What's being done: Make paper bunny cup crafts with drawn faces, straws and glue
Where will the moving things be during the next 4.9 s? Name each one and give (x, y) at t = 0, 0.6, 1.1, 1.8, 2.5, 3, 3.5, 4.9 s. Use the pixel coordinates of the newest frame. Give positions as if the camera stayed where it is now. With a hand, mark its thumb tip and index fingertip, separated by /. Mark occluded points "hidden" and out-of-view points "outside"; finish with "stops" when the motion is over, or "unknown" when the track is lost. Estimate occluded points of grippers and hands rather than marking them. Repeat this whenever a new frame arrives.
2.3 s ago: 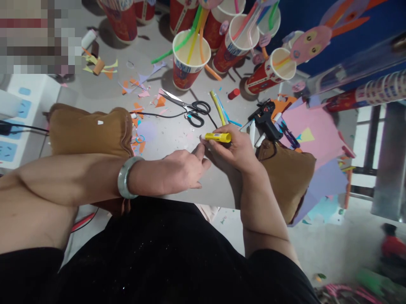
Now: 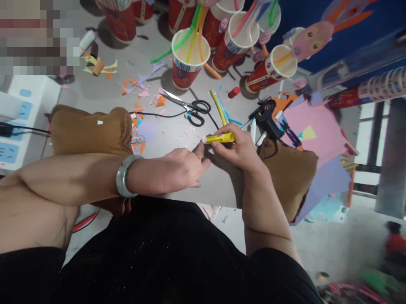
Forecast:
yellow glue stick: (219, 139) (233, 131) (224, 137) (223, 137) (224, 132) (223, 137) stops
right hand: (209, 142)/(215, 137) (223, 133)/(227, 127) (216, 141)/(221, 137) (214, 139)/(220, 136) (214, 135)/(221, 133) (216, 141)/(221, 138) (214, 136)/(220, 134) (214, 137)/(220, 135)

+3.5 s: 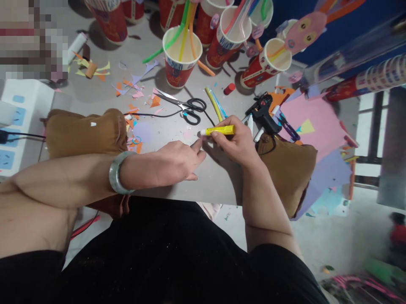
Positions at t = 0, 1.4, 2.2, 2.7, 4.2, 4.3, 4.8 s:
yellow glue stick: (218, 131) (217, 134) (223, 129) (221, 133) (203, 134) stops
left hand: (195, 176)/(201, 153) (194, 177)/(200, 153) (195, 177)/(200, 154) (197, 173)/(201, 151) (188, 167)/(193, 147) (188, 167)/(192, 148) (192, 169)/(192, 151)
right hand: (210, 134)/(217, 132) (211, 135)/(217, 133) (214, 131)/(222, 129) (214, 137)/(220, 133) (196, 136)/(200, 133) (195, 136)/(199, 134) (192, 136)/(196, 133)

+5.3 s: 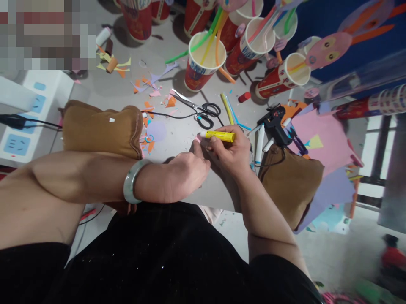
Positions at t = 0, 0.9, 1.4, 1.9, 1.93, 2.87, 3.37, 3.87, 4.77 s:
yellow glue stick: (219, 136) (213, 140) (222, 134) (215, 139) (214, 139) (225, 124) (226, 118) stops
right hand: (210, 137)/(214, 135) (206, 142)/(211, 138) (213, 134)/(217, 133) (207, 140)/(212, 138) (207, 140)/(212, 138) (211, 137)/(214, 122) (202, 135)/(216, 112) stops

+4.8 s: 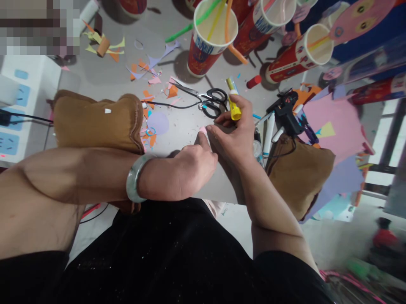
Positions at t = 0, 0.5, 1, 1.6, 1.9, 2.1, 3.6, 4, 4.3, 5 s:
yellow glue stick: (234, 106) (234, 106) (234, 106) (234, 107) (249, 109) (229, 122) (218, 129) (219, 130) (228, 125) (225, 128)
right hand: (210, 127)/(226, 97) (208, 128)/(227, 96) (210, 128)/(226, 97) (210, 125)/(226, 96) (237, 114)/(240, 93) (222, 123)/(220, 112) (213, 133)/(212, 124) (212, 134)/(212, 127) (221, 128)/(220, 121) (218, 131)/(218, 124)

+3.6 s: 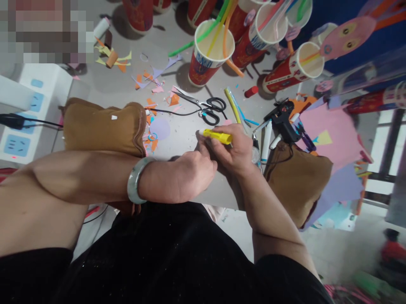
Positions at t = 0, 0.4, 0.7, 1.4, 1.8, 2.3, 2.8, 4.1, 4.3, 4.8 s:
yellow glue stick: (217, 136) (218, 137) (226, 132) (224, 135) (226, 134) (219, 135) (219, 126) (219, 126) (217, 127) (229, 121)
right hand: (212, 140)/(211, 131) (211, 140)/(211, 133) (220, 135)/(219, 128) (217, 137)/(217, 131) (218, 136)/(218, 129) (214, 137)/(215, 131) (207, 137)/(209, 124) (206, 135)/(210, 121) (204, 135)/(208, 122) (217, 131)/(220, 116)

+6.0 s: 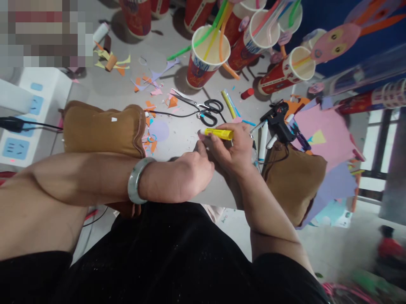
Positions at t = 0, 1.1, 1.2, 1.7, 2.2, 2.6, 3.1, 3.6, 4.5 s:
yellow glue stick: (218, 133) (218, 134) (233, 128) (268, 119) (272, 119) (320, 116) (276, 106) (271, 111) (271, 111)
left hand: (200, 176)/(207, 158) (201, 183)/(208, 157) (202, 182)/(206, 158) (229, 148)/(224, 140) (233, 145)/(232, 149) (193, 190)/(209, 203) (197, 214)/(188, 205) (187, 220)/(184, 219) (212, 112)/(212, 114)
right hand: (211, 136)/(215, 130) (211, 135)/(216, 131) (225, 130)/(231, 126) (285, 120)/(269, 117) (293, 121)/(273, 113) (307, 116)/(305, 107) (269, 110)/(270, 105) (270, 114)/(308, 82) (315, 153)/(321, 145)

